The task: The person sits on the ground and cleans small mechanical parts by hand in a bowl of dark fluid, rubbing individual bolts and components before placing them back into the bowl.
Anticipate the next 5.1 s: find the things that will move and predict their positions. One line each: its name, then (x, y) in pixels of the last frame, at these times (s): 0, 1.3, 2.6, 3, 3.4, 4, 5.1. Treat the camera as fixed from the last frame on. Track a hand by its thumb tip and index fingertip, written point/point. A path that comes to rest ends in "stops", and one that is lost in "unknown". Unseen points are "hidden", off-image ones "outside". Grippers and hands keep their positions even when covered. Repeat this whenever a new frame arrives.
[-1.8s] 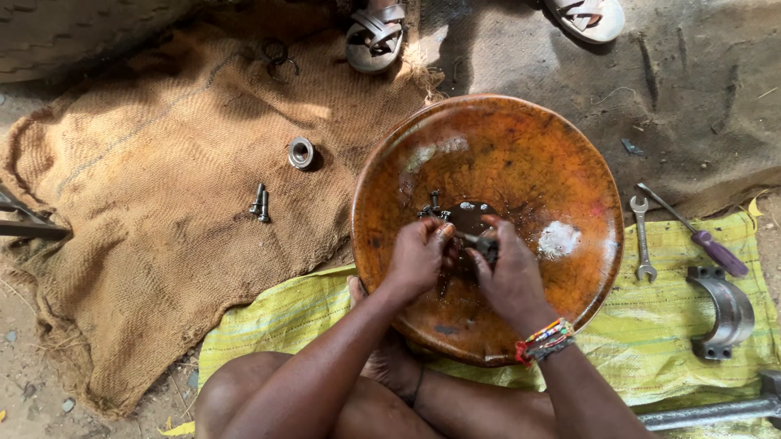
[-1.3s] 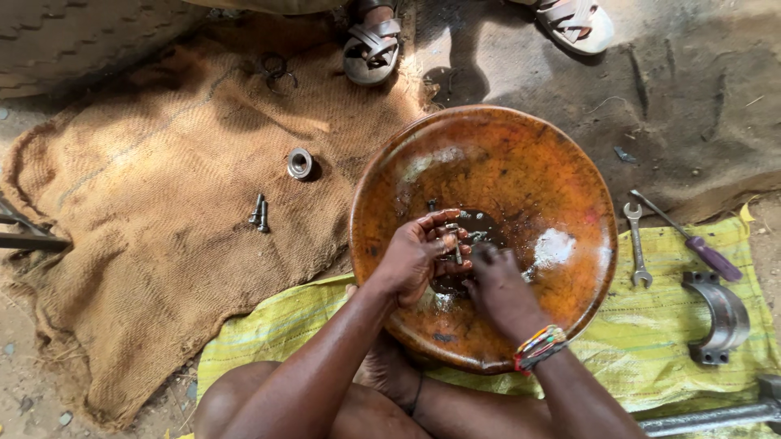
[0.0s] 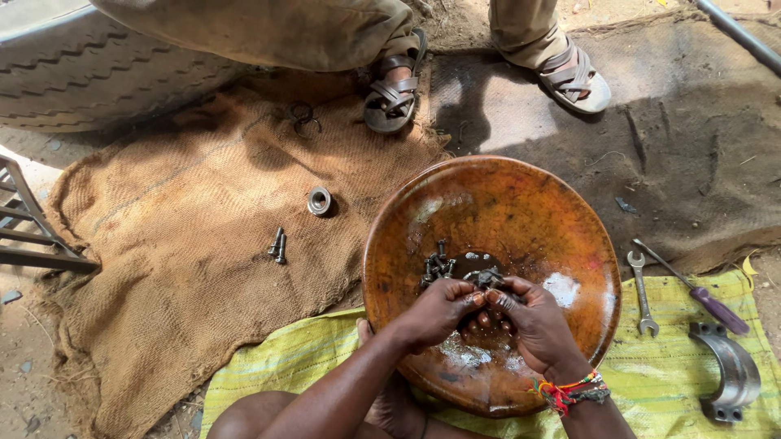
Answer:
small dark cleaning rag: (491, 280) (499, 297) (492, 300) (494, 304) (489, 307) (482, 294) (477, 290)
long steel bolt: (477, 290) (478, 293) hidden hidden hidden (451, 269) (452, 256)
left hand: (481, 297)/(491, 309) (472, 297)/(481, 297) (478, 295)/(473, 305) (484, 305)/(471, 313) (479, 304)/(478, 312) (457, 274)/(457, 270) (449, 265)/(451, 255)

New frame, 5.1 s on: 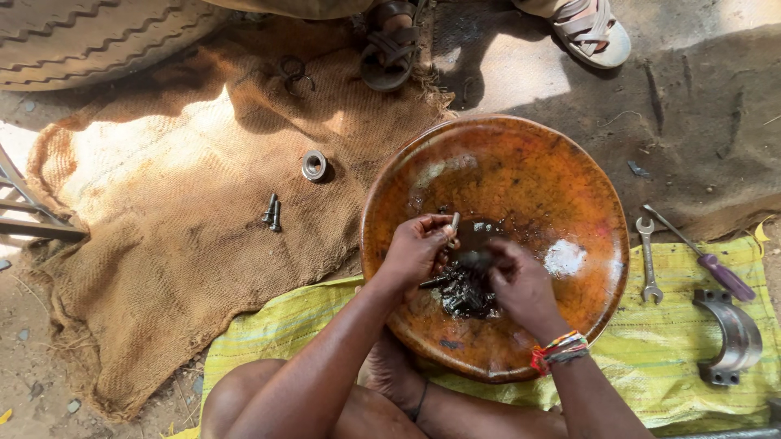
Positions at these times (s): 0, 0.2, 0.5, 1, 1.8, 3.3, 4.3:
long steel bolt: (454, 224) (455, 236) (458, 242) (461, 245) (473, 263) (476, 253) (473, 242)
left hand: (450, 234)/(453, 223) (451, 232)/(452, 234) (455, 236)/(455, 246) (448, 234)/(452, 242) (469, 272)/(476, 264) (469, 252)/(472, 273) (455, 243)/(458, 242)

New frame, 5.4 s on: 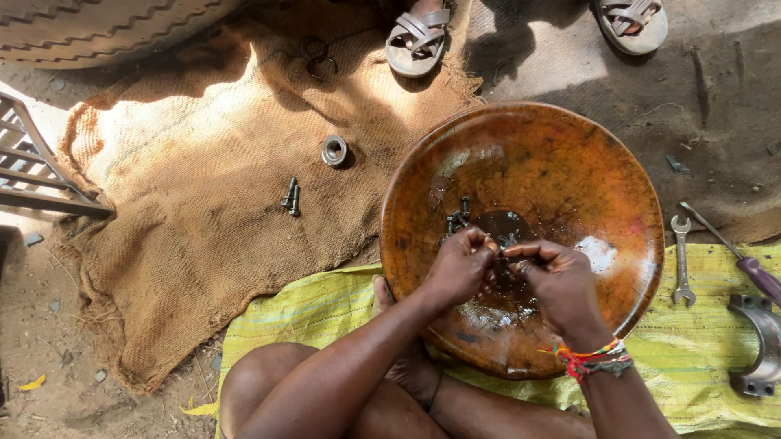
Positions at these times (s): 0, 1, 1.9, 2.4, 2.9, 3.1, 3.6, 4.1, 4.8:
small dark cleaning rag: (510, 263) (528, 249) (523, 260) (531, 249) (531, 257) (528, 261) (518, 252) (523, 251) (515, 255)
long steel bolt: (500, 250) (493, 234) (478, 230) (509, 251) (509, 254) (508, 250) (510, 246) (497, 240) (496, 244)
left hand: (495, 249)/(496, 252) (474, 222)/(486, 220) (479, 246)/(475, 236) (499, 258)/(502, 252) (500, 254)/(501, 249) (500, 249)/(501, 251) (503, 246)/(499, 260) (489, 238)/(481, 269) (500, 240)/(497, 260)
right hand: (518, 268)/(507, 255) (524, 257)/(516, 240) (527, 278)/(524, 263) (532, 259)/(520, 237) (534, 262)/(529, 248) (529, 268)/(529, 254) (537, 259)/(537, 249) (518, 260)/(519, 245) (517, 250)/(516, 241)

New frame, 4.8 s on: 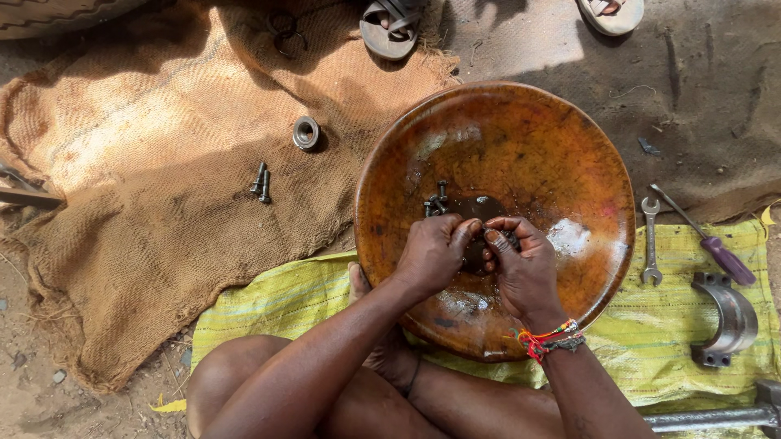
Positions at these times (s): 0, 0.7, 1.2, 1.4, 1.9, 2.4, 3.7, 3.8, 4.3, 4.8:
small dark cleaning rag: (488, 240) (483, 252) (488, 240) (468, 257) (487, 246) (489, 231) (514, 245) (505, 246) (491, 247) (487, 255)
long steel bolt: (470, 229) (468, 234) (438, 199) (441, 205) (453, 216) (479, 241) (477, 225) (477, 221) (365, 195) (259, 170)
left hand: (473, 226)/(470, 245) (467, 222)/(466, 227) (442, 203)/(444, 204) (445, 217)/(446, 215) (450, 229)/(447, 212) (460, 258)/(474, 240) (464, 231)/(468, 216) (464, 231)/(467, 217) (464, 228)/(458, 207) (251, 173)/(240, 166)
right hand: (490, 235)/(489, 226) (470, 260)/(476, 225) (492, 250)/(508, 213) (468, 262)/(466, 249) (491, 254)/(489, 243) (505, 241)/(497, 224) (508, 254)/(503, 244) (500, 257)/(498, 247) (492, 259)/(486, 243) (487, 264)/(482, 253)

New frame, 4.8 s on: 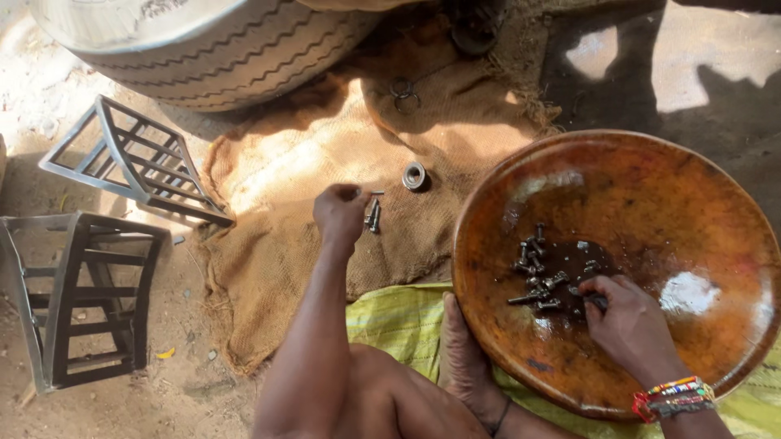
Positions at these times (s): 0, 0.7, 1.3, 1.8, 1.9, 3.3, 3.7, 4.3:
small dark cleaning rag: (591, 296) (614, 295) (586, 301) (591, 307) (610, 290) (600, 293) stops
left hand: (368, 195)/(361, 188) (449, 201)/(442, 192) (536, 282)/(549, 256) (577, 286)/(584, 263) (565, 282)/(569, 265) (572, 277)/(561, 272) (577, 284)/(565, 283) (568, 280)/(576, 275)
right hand: (590, 306)/(585, 294) (604, 303)/(610, 290) (586, 313)/(587, 285) (595, 304)/(594, 290) (609, 299)/(604, 284) (598, 294)/(591, 285) (599, 296)/(593, 285) (590, 295)/(583, 283)

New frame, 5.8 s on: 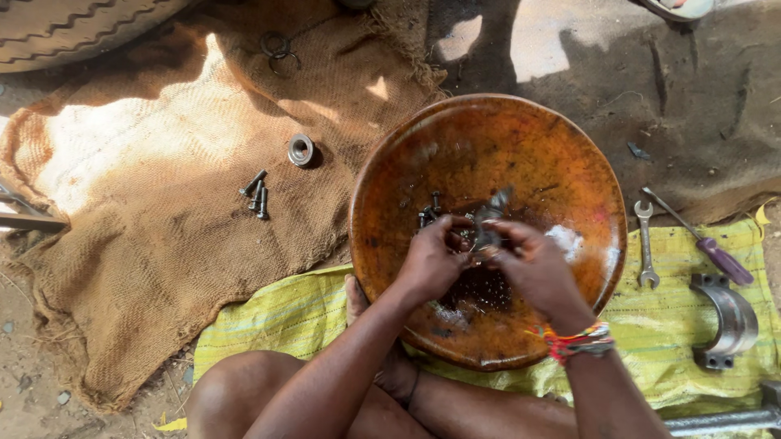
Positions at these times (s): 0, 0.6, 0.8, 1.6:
small dark cleaning rag: (492, 217) (488, 250) (494, 249) (503, 237)
left hand: (467, 256)/(468, 225) (463, 254)/(468, 246) (463, 250)/(468, 267) (467, 236)/(462, 251)
right hand: (492, 252)/(485, 233) (491, 247)/(488, 241) (488, 246)/(487, 241) (492, 236)/(492, 231)

